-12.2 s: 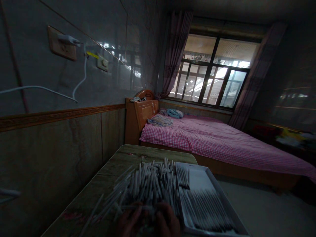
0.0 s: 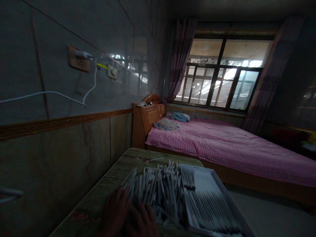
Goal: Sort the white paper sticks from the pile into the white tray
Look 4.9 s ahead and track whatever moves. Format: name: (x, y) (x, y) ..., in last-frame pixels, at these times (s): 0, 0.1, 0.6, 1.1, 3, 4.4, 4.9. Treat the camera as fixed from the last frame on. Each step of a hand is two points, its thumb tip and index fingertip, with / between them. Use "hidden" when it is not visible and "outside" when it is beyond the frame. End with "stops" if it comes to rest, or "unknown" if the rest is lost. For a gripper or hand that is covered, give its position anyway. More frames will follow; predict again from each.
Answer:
left hand: (127, 197)/(129, 190) (130, 193)/(131, 186) (129, 181)/(129, 177) (127, 181)/(129, 178) unknown
right hand: (121, 231)/(121, 221) (128, 233)/(129, 216) (133, 219)/(134, 208) unknown

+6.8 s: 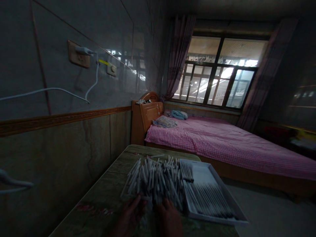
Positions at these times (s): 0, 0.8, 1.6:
white paper stick: (143, 198) (147, 200) (151, 203)
left hand: (142, 199)/(140, 197) (145, 202)/(142, 198) (152, 202)/(146, 201)
right hand: (162, 212)/(156, 210) (164, 211)/(158, 209) (159, 207)/(159, 203)

